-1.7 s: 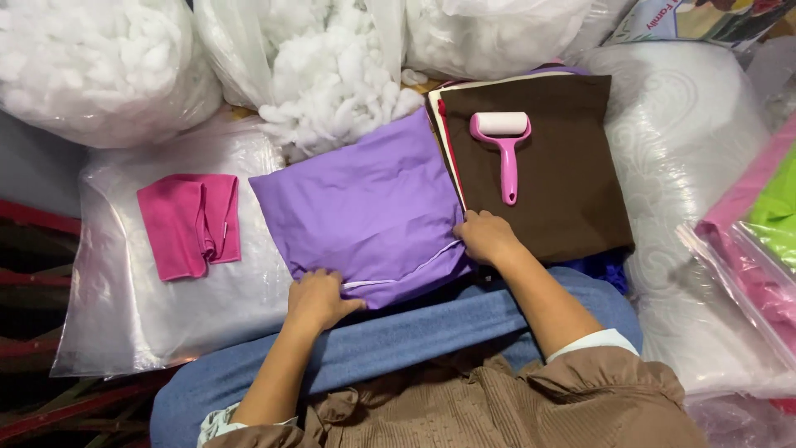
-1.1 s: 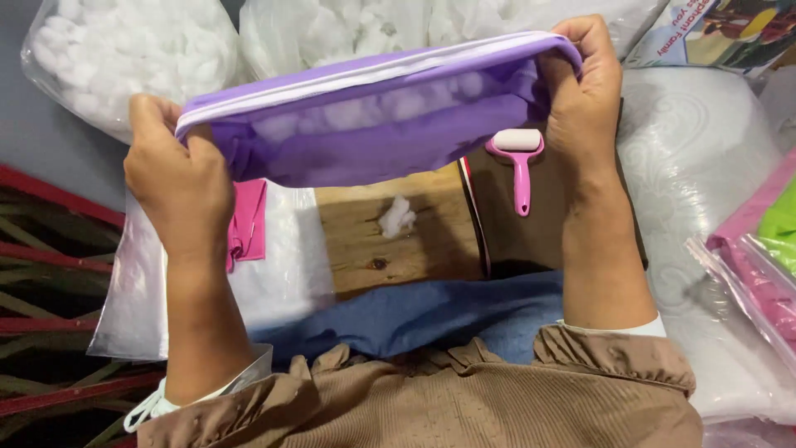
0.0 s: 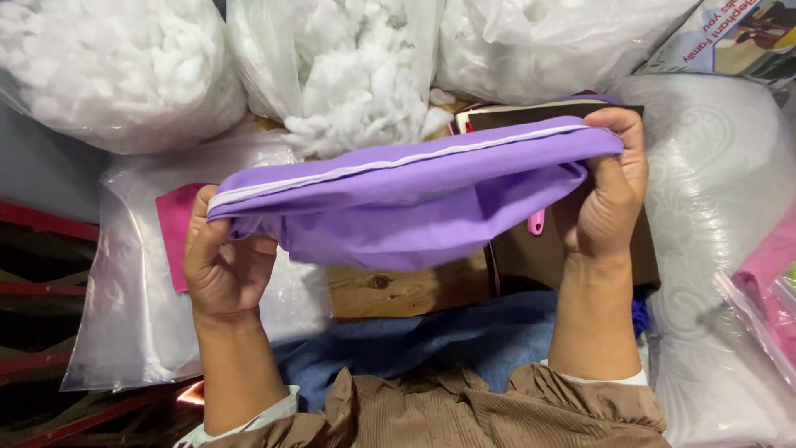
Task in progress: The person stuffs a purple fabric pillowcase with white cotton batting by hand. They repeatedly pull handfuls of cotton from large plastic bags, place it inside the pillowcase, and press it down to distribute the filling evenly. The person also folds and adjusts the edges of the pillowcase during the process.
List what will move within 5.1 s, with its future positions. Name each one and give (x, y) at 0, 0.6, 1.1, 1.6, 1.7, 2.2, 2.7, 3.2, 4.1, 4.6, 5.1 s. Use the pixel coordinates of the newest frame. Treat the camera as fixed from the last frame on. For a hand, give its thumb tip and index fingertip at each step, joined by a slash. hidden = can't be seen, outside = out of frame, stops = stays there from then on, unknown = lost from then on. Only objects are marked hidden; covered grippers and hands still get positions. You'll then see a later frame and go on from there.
purple fabric pillowcase: (410, 199) (392, 205) (413, 211) (406, 201) (406, 196) (412, 202) (406, 212) (403, 225) (414, 232) (399, 242) (403, 244)
left hand: (221, 212)/(223, 204) (277, 204)/(304, 196) (293, 243)/(280, 222) (267, 200)/(278, 192) (249, 195)/(276, 184) (282, 212)/(299, 196) (280, 201)/(298, 197) (292, 214)/(288, 202) (317, 267)/(327, 227) (328, 280)/(334, 216) (334, 285)/(333, 227)
right hand: (580, 142)/(595, 124) (513, 158)/(505, 164) (550, 151)/(538, 143) (521, 182)/(523, 169) (529, 171)/(532, 172) (551, 158)/(529, 160) (533, 166)/(526, 158) (491, 208)/(495, 184) (511, 208)/(490, 196) (473, 258)/(462, 191) (487, 225)/(472, 183)

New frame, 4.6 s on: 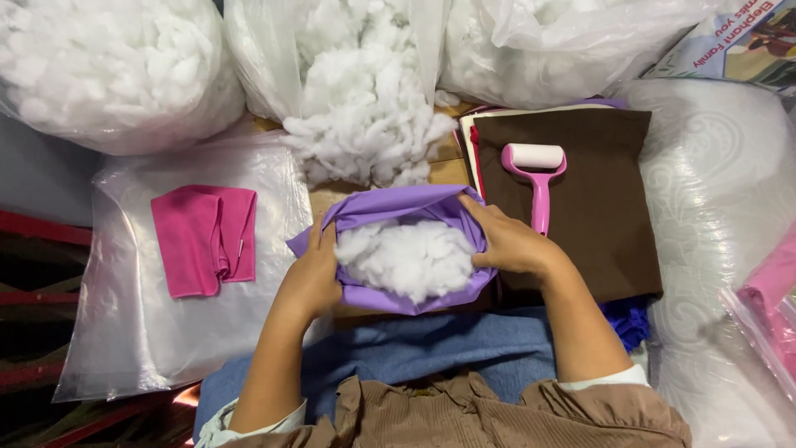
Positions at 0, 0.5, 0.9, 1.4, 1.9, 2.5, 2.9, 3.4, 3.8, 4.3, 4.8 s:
handful of white cotton batting: hidden hidden hidden hidden hidden hidden (360, 161) (355, 135) (384, 169) (418, 247) (411, 247)
left hand: (328, 287)/(333, 221) (335, 293)/(333, 233) (428, 291)/(417, 245) (386, 261)/(380, 222) (409, 248)/(402, 218) (394, 251)/(386, 214) (335, 184)/(309, 144) (344, 134)/(346, 131) (371, 163)/(374, 156) (380, 265)/(388, 243) (372, 253)/(376, 238)
right hand: (476, 266)/(465, 197) (490, 232)/(475, 188) (469, 224)/(471, 195) (400, 243)/(398, 212) (412, 246)/(404, 203) (409, 244)/(396, 212) (348, 167)/(335, 124) (358, 130)/(356, 127) (398, 158)/(396, 147) (453, 259)/(439, 218) (449, 251)/(440, 234)

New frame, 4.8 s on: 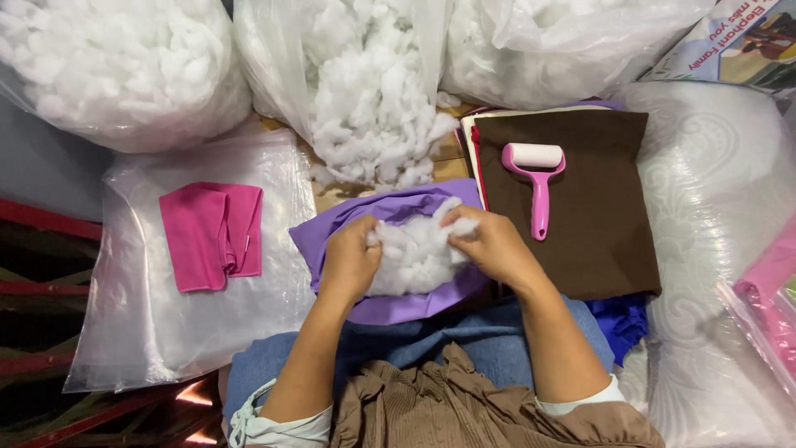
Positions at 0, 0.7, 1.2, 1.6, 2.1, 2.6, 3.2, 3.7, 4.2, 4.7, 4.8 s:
handful of white cotton batting: (415, 239) (416, 247) (424, 247) (421, 251) (400, 258) (415, 247) (425, 253) (417, 257) (406, 255) hidden hidden
left hand: (377, 245)/(381, 230) (383, 252)/(388, 229) (398, 252)/(395, 253) (373, 237)/(382, 224) (384, 340)/(388, 303) (381, 258)/(383, 259) (395, 257)/(394, 252) (382, 247)/(386, 239) (406, 253)/(394, 220) (404, 221)/(394, 205) (393, 197)/(381, 173)
right hand: (453, 243)/(444, 226) (436, 268)/(422, 219) (453, 231)/(436, 202) (382, 322)/(390, 311) (427, 301)/(402, 265) (440, 273)/(419, 240) (458, 247)/(454, 244) (449, 247)/(441, 232) (409, 254)/(407, 215) (416, 249)/(408, 201) (413, 228)/(404, 180)

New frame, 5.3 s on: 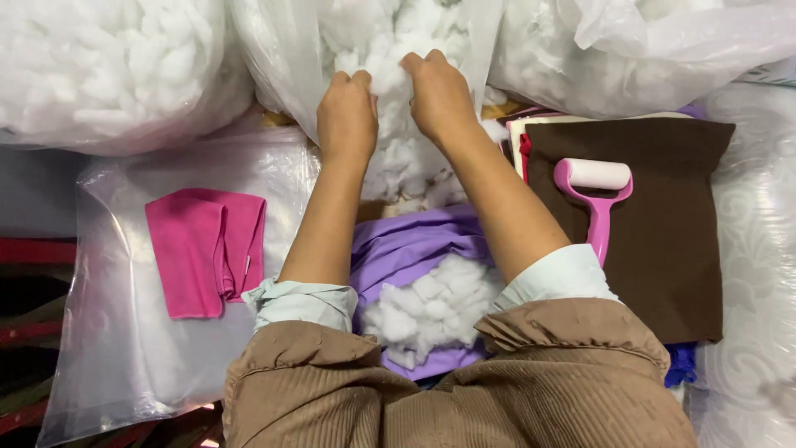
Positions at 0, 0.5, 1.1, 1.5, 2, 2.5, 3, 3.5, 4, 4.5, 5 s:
purple fabric pillowcase: (423, 289) (423, 289) (423, 289) (423, 289) (423, 289) (423, 289) (423, 289) (422, 288) (425, 307) (427, 304) (418, 278)
handful of white cotton batting: (391, 87) (434, 83) (449, 301) (459, 299) (465, 301) (454, 308) (454, 307) (437, 300) (479, 312) (449, 304) (427, 291)
left hand: (368, 97)/(364, 94) (381, 82)/(384, 83) (436, 305)/(431, 256) (416, 275)/(424, 269) (403, 276)/(384, 267) (415, 305)/(425, 273) (388, 306)/(417, 293) (427, 301)/(425, 260) (463, 312)/(451, 269) (436, 310)/(439, 275) (414, 273)/(412, 239)
right hand: (432, 93)/(406, 69) (492, 93)/(486, 46) (451, 330)/(442, 285) (484, 302)/(479, 262) (505, 305)/(497, 260) (482, 323)/(474, 266) (483, 295)/(478, 268) (447, 294)/(443, 252) (503, 287)/(501, 251) (441, 309)/(435, 272) (434, 273)/(437, 235)

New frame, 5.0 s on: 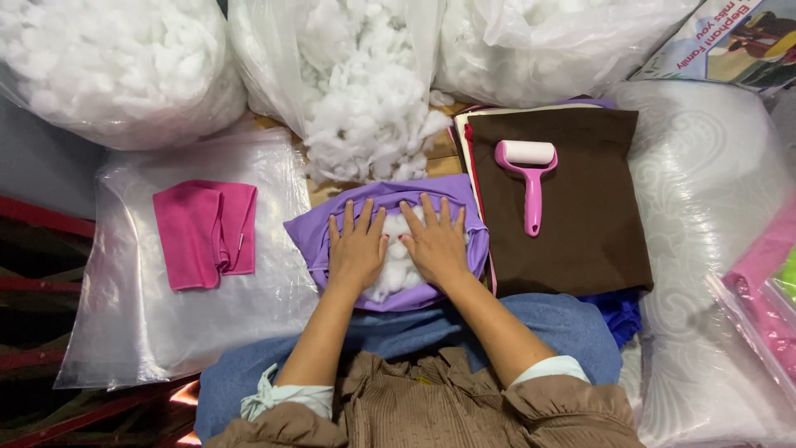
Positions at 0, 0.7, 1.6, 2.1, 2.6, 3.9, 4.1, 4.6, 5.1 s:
purple fabric pillowcase: (389, 243) (394, 248) (415, 225) (406, 228) (410, 274) (384, 206) (382, 206) (377, 201) (381, 214)
left hand: (386, 238)/(382, 211) (404, 264)/(400, 229) (289, 232)/(290, 229) (290, 219)/(273, 201) (308, 262)/(326, 241) (346, 233)/(337, 202) (351, 200)/(351, 194) (361, 180)/(355, 163) (391, 225)/(383, 204)
right hand: (403, 237)/(403, 205) (409, 257)/(400, 217) (536, 175)/(539, 177) (511, 181)/(528, 144) (496, 228)/(484, 215) (466, 213)/(454, 174) (453, 191)/(447, 164) (442, 167)/(440, 152) (393, 217)/(395, 197)

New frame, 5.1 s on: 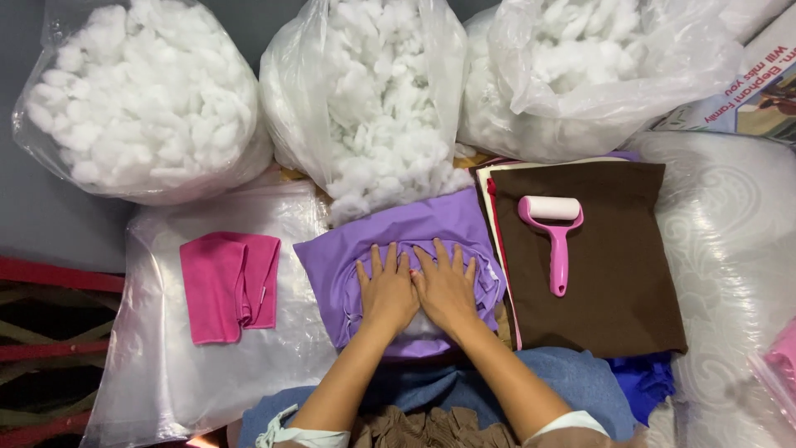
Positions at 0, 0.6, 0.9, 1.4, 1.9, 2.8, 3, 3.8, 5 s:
handful of white cotton batting: hidden (398, 161) (437, 169) (425, 257) (454, 235) (430, 269) (434, 277) (466, 262) (414, 253)
left hand: (412, 280)/(404, 257) (360, 162)/(366, 166) (401, 167)/(400, 130) (413, 278)/(409, 260) (381, 255)/(389, 221) (423, 277)/(415, 267) (434, 288)/(426, 277) (410, 299)/(416, 295) (388, 280)/(390, 264)
right hand: (415, 273)/(417, 251) (419, 166)/(414, 151) (441, 181)/(443, 161) (442, 268)/(442, 254) (470, 246)/(471, 238) (442, 275)/(436, 269) (430, 295)/(428, 251) (477, 271)/(479, 259) (428, 259)/(423, 255)

